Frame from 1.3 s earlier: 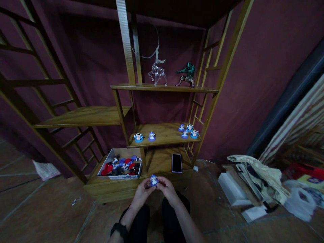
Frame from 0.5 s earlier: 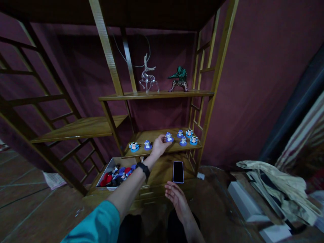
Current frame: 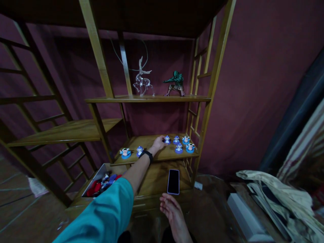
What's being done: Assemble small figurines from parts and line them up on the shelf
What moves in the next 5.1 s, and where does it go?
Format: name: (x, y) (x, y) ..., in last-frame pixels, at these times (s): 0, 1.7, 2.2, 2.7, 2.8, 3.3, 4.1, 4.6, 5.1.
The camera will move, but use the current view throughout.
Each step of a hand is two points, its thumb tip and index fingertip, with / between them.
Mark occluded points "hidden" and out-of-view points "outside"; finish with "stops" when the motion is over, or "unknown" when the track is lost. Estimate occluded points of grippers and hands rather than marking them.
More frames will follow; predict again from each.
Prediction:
round purple base: hidden hidden hidden hidden hidden (111, 182) (106, 179) (74, 183) (74, 183)
left hand: (169, 146)/(167, 140) (168, 149)/(164, 137) (98, 202)/(99, 194) (77, 189)/(71, 190) (78, 190)/(72, 191) (69, 191)/(63, 190) (87, 181)/(87, 178) (76, 184)/(75, 183) (74, 184)/(73, 182)
right hand: (168, 202)/(165, 197) (164, 204)/(162, 199) (151, 216)/(151, 208) (115, 206)/(117, 203) (113, 196)/(114, 194) (113, 177)/(111, 176) (107, 177)/(110, 177) (100, 174)/(98, 175) unknown

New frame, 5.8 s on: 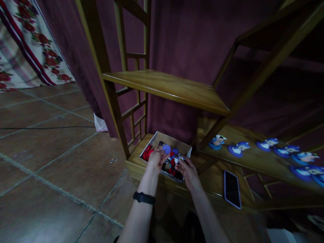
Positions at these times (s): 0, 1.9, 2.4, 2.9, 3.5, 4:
round purple base: (166, 149) (175, 153) stops
left hand: (166, 151)/(166, 148) (177, 159)/(179, 156) stops

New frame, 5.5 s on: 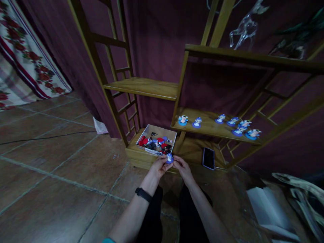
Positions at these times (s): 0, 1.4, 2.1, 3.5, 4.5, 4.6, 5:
round purple base: (170, 161) (178, 176) stops
purple and white figurine body: (170, 158) (179, 170) stops
left hand: (169, 159)/(168, 157) (176, 170)/(176, 170) (176, 169)/(176, 170) (177, 170)/(177, 170) stops
right hand: (176, 163)/(174, 157) (183, 173)/(181, 170) stops

